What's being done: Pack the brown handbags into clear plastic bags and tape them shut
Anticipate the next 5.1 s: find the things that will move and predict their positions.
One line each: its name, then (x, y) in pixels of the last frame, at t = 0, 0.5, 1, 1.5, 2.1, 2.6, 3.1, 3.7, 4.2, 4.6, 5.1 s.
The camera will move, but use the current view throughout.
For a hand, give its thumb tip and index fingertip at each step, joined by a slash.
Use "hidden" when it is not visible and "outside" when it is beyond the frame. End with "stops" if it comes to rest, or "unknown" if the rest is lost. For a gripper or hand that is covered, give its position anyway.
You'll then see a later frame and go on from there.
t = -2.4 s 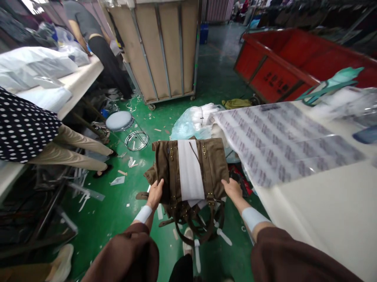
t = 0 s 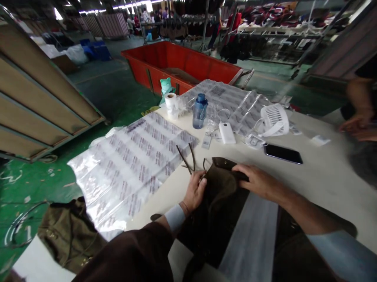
brown handbag with white band: (253, 231) (251, 227) (244, 220) (230, 210) (248, 222) (248, 221) (247, 223) (262, 226) (274, 238) (280, 240) (277, 241)
left hand: (209, 182)/(210, 174) (208, 170)/(207, 167) (211, 177)/(213, 178) (220, 195)/(221, 179) (209, 188)/(216, 176) (210, 189)/(217, 177) (211, 190)/(216, 177) (306, 276)/(291, 260) outside outside (342, 232)/(322, 216)
right hand: (236, 180)/(230, 175) (236, 166)/(232, 166) (220, 156)/(222, 159) (223, 154)/(225, 156) (315, 251)/(315, 238) (340, 251)/(329, 250) outside/(293, 274) outside outside outside outside

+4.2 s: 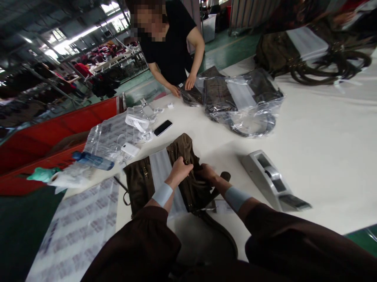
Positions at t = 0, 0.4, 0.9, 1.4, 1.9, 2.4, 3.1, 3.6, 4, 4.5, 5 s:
brown handbag with white band: (165, 177) (165, 175) (179, 172) (177, 171) (167, 175) (166, 179) (163, 184) (156, 186) (154, 180) (149, 177) (148, 185)
left hand: (192, 165)/(189, 163) (199, 157)/(196, 160) (189, 140)/(185, 140) (188, 136)/(187, 138) (163, 198)/(159, 186) (165, 195)/(159, 183) (138, 240)/(130, 232) (138, 218)/(141, 218) (140, 220)/(136, 209) (148, 206)/(143, 198) (140, 213)/(138, 205)
right hand: (195, 170)/(197, 170) (201, 177)/(203, 168) (208, 173)/(209, 168) (191, 175)/(190, 164) (191, 172)/(190, 161) (227, 208)/(227, 197) (178, 167)/(180, 170) (137, 190)/(124, 187) (137, 189)/(133, 186) (133, 178)/(129, 169) (135, 174)/(135, 162)

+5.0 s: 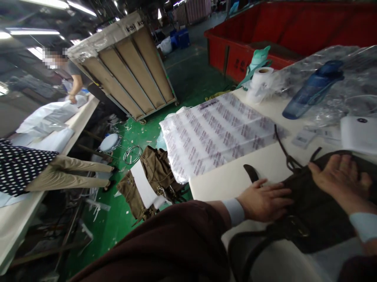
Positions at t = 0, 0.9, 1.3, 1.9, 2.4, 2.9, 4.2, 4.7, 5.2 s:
brown handbag with white band: (333, 215) outside stops
clear plastic bag: (218, 133) (204, 133) (201, 134) (200, 131) (198, 134) (194, 135) (216, 113) (275, 164) outside
left hand: (279, 208)/(285, 198) (198, 174)/(198, 172) (196, 167)/(196, 169) (189, 150)/(188, 152) (175, 118)/(173, 122) (173, 128)/(173, 133) (132, 115)/(143, 125) unknown
right hand: (313, 164)/(338, 156) (258, 213)/(262, 203) (227, 201)/(227, 193) (202, 160)/(200, 163) (202, 166)/(202, 171) (233, 114)/(236, 113) unknown

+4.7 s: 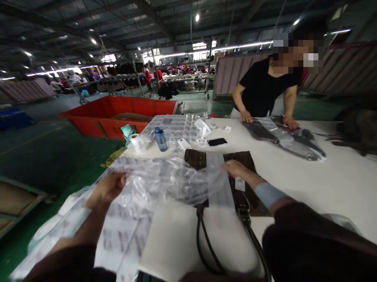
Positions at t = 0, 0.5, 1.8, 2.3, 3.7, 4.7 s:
brown handbag with white band: (221, 182) (221, 182) (220, 186) (225, 183) (218, 210) (217, 199)
clear plastic bag: (171, 182) (218, 146) (207, 147) (222, 146) (222, 180) (217, 176)
right hand: (224, 167)/(226, 170) (268, 149)/(270, 149) (252, 170)/(253, 177) (266, 159)/(266, 165) (281, 222)/(279, 221) (235, 192)/(237, 183)

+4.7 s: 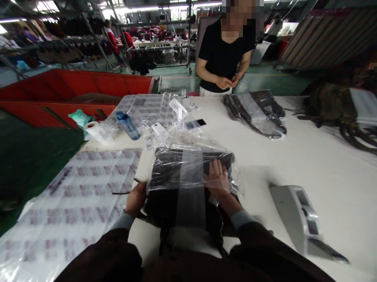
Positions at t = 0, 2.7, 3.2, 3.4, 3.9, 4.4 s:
brown handbag with white band: (191, 186) outside (214, 197) (207, 183) (199, 165) (201, 166)
clear plastic bag: (191, 163) (303, 248) (212, 208) (204, 205) (194, 200) (196, 203)

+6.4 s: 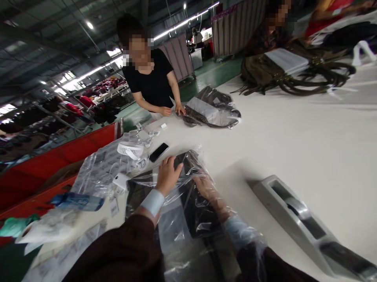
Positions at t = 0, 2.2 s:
brown handbag with white band: (174, 200) (178, 184)
clear plastic bag: (186, 219) (197, 204)
left hand: (180, 165)/(176, 157) (192, 156)/(188, 150)
right hand: (193, 177)/(189, 177) (199, 173)/(200, 163)

